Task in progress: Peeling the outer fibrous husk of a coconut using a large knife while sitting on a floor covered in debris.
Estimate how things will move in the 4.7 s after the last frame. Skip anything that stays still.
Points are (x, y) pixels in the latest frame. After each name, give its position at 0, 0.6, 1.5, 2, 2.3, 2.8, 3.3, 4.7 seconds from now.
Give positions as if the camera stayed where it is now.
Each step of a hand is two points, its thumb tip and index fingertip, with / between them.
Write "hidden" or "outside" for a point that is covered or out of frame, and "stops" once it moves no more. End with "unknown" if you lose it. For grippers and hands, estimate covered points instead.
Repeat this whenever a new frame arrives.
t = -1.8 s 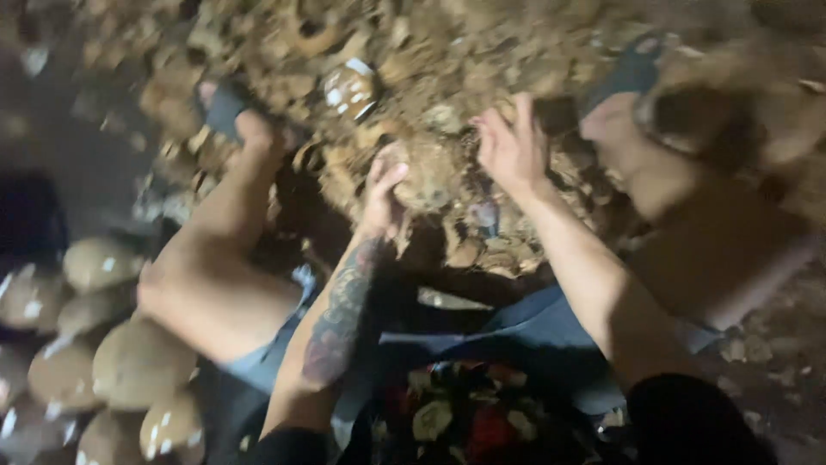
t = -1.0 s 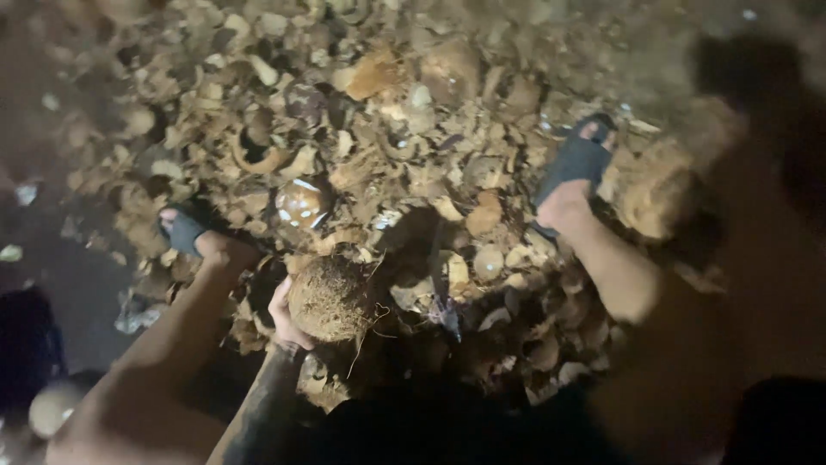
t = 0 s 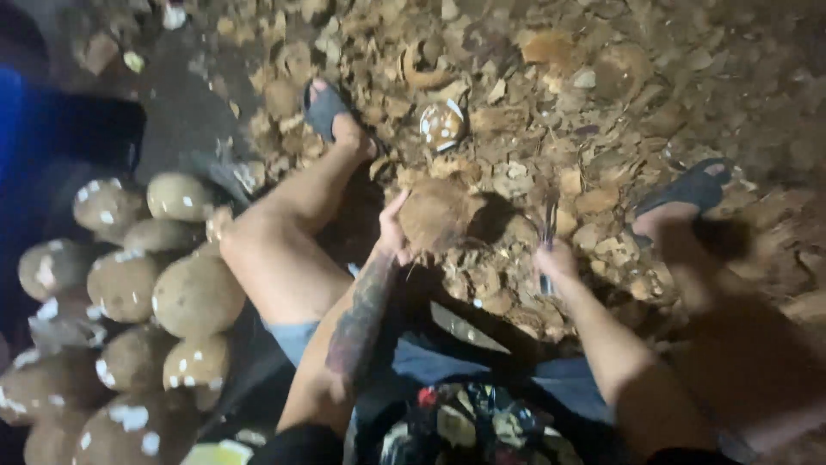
brown coconut: (435, 216) (445, 230) (445, 232) (442, 229) (442, 232) (445, 225) (443, 235) (439, 229)
large knife: (547, 232) (647, 373) (504, 270) (491, 290) (639, 388) (551, 289) (477, 291) (517, 277)
left hand: (403, 193)/(428, 195) (426, 202)/(441, 207) (434, 208)/(441, 210) (423, 203)/(438, 203) (419, 204)/(434, 203) (430, 214)/(433, 205) (423, 208)/(441, 211) (413, 203)/(433, 206)
right hand: (537, 257)/(536, 257) (535, 352)/(546, 354) (496, 342)/(499, 356) (489, 344)/(499, 366) (508, 349)/(515, 365) (509, 389)/(510, 394) (476, 347)/(476, 347) (493, 350)/(500, 352)

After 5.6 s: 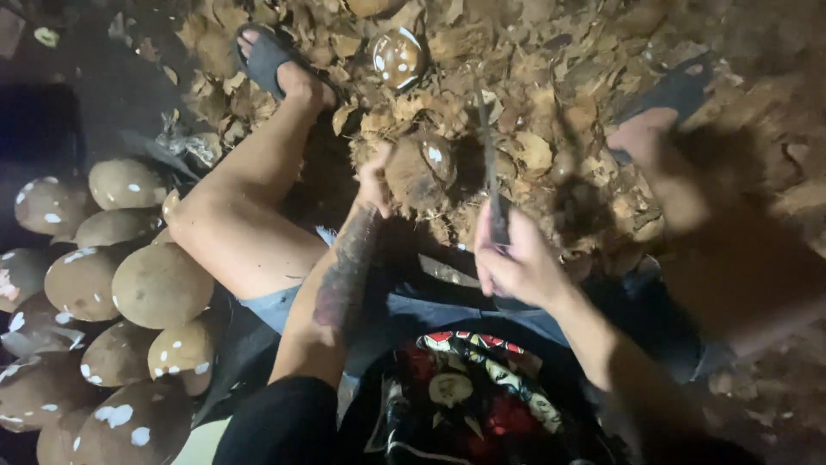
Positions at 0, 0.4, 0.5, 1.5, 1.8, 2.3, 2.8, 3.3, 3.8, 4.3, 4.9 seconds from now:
large knife: (490, 168) (465, 206) (459, 193) (641, 297) (476, 184) (466, 203) (450, 196) (629, 287) (630, 235) (516, 152) (511, 171)
left hand: (378, 142)/(408, 146) (375, 141)/(396, 136) (374, 142)/(396, 137) (375, 138)/(396, 138) (384, 136)/(409, 138) (371, 132)/(401, 130) (386, 131)/(413, 144) (386, 137)/(403, 135) (391, 139)/(398, 140) (384, 137)/(401, 143) (389, 139)/(410, 145)
right hand: (474, 247)/(473, 251) (461, 253)/(469, 267) (463, 253)/(473, 268) (489, 260)/(496, 265) (471, 250)/(476, 269) (467, 259)/(476, 277) (474, 249)/(478, 238) (486, 251)/(492, 253) (498, 253)/(504, 266) (488, 247)/(494, 259) (482, 238)/(489, 259)

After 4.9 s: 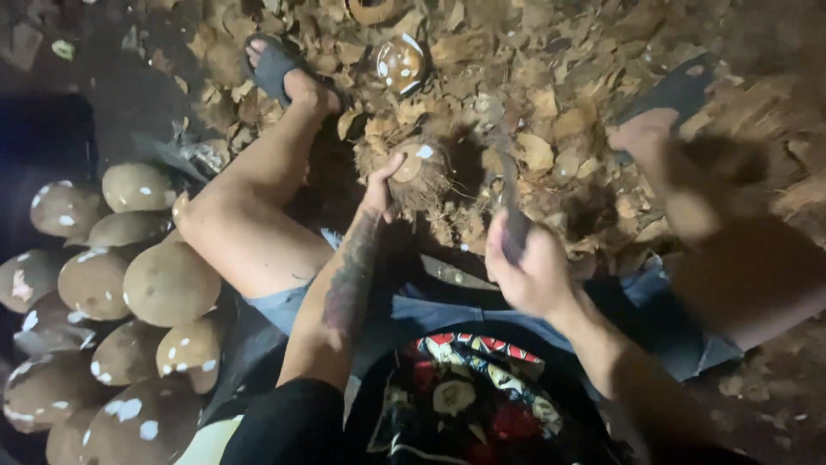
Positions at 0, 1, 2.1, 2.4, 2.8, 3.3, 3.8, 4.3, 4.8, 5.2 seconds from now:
brown coconut: (419, 176) (405, 176) (401, 182) (400, 181) (408, 171) (404, 174) (415, 180) (410, 176) (399, 165) (404, 180)
large knife: (507, 181) (456, 201) (587, 289) (472, 200) (467, 192) (600, 264) (482, 176) (456, 206) (600, 317) (489, 193)
left hand: (389, 152)/(410, 158) (378, 148)/(410, 157) (372, 154)/(399, 154) (375, 151)/(402, 151) (375, 155)/(394, 149) (370, 147)/(396, 150) (381, 151)/(413, 154) (373, 151)/(391, 149) (370, 148)/(394, 145) (361, 155)/(381, 139)
right hand: (480, 246)/(487, 267) (464, 255)/(474, 266) (495, 273)/(498, 275) (474, 259)/(488, 284) (461, 252)/(470, 256) (483, 266)/(486, 278) (476, 243)/(479, 249) (462, 262)/(469, 272) (471, 304)/(481, 312) (483, 260)/(490, 269)

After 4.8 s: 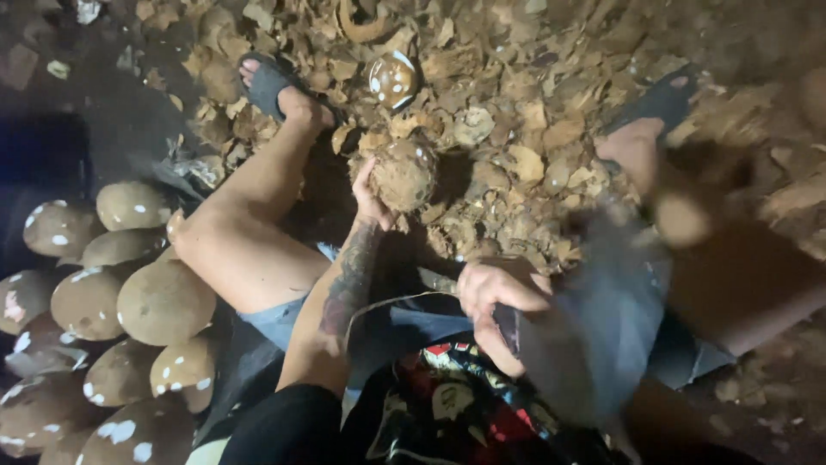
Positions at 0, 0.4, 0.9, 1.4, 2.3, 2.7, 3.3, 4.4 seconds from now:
large knife: (600, 323) (490, 202) (449, 224) (470, 241) (445, 201) (541, 197) (501, 188) (476, 199)
right hand: (472, 311)/(482, 319) (485, 268)/(492, 277) (465, 283)/(470, 285) (460, 264)/(470, 282) (457, 260)/(458, 261) (476, 260)/(484, 282) (481, 265)/(488, 246) (476, 258)/(482, 257)

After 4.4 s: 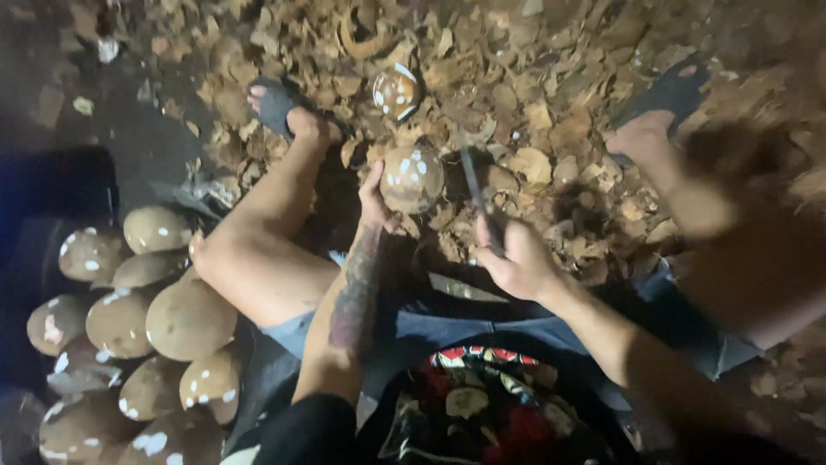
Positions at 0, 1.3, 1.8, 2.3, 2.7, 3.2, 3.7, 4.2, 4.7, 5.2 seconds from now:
large knife: (478, 194) (586, 296) (529, 204) (459, 247) (478, 202) (476, 206) (531, 234) (610, 275) (469, 206) (460, 213)
left hand: (377, 161)/(398, 158) (373, 159)/(399, 157) (372, 158)/(401, 157) (384, 164)/(408, 167) (368, 166)/(402, 168) (354, 163)/(394, 151) (378, 156)/(405, 155) (393, 163)/(417, 168) (381, 152)/(409, 151) (373, 170)/(394, 166)
right hand: (482, 253)/(488, 252) (480, 268)/(485, 268) (493, 271)/(496, 271) (465, 291)/(481, 293) (484, 262)/(493, 268) (486, 264)/(488, 264) (489, 268)/(492, 270) (503, 256)/(510, 269) (471, 266)/(477, 268) (471, 261)/(474, 264)

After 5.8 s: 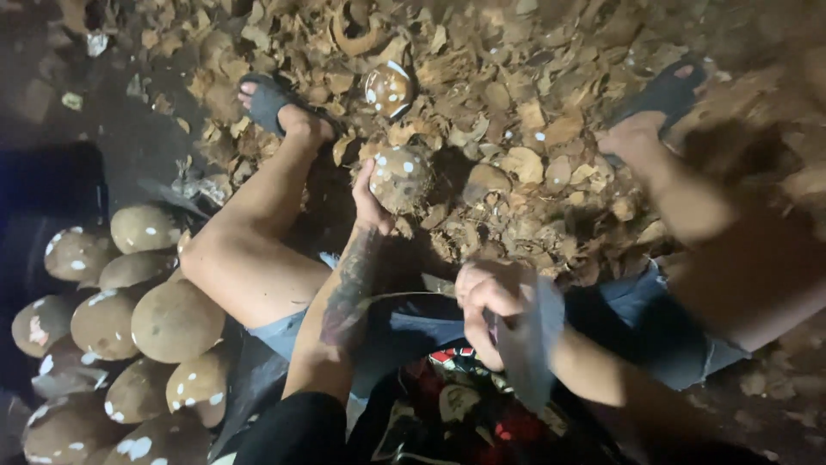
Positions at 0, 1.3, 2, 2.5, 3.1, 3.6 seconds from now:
large knife: (532, 336) (493, 238) (463, 205) (574, 287) (450, 189) (564, 282)
left hand: (369, 155)/(393, 154) (383, 165)/(404, 167) (368, 165)/(393, 156) (392, 157)/(410, 154) (385, 155)/(407, 157) (381, 156)/(409, 158)
right hand: (465, 305)/(475, 314) (478, 262)/(487, 262) (468, 254)/(474, 263) (477, 258)/(484, 263) (467, 262)/(481, 269) (476, 251)/(485, 258)

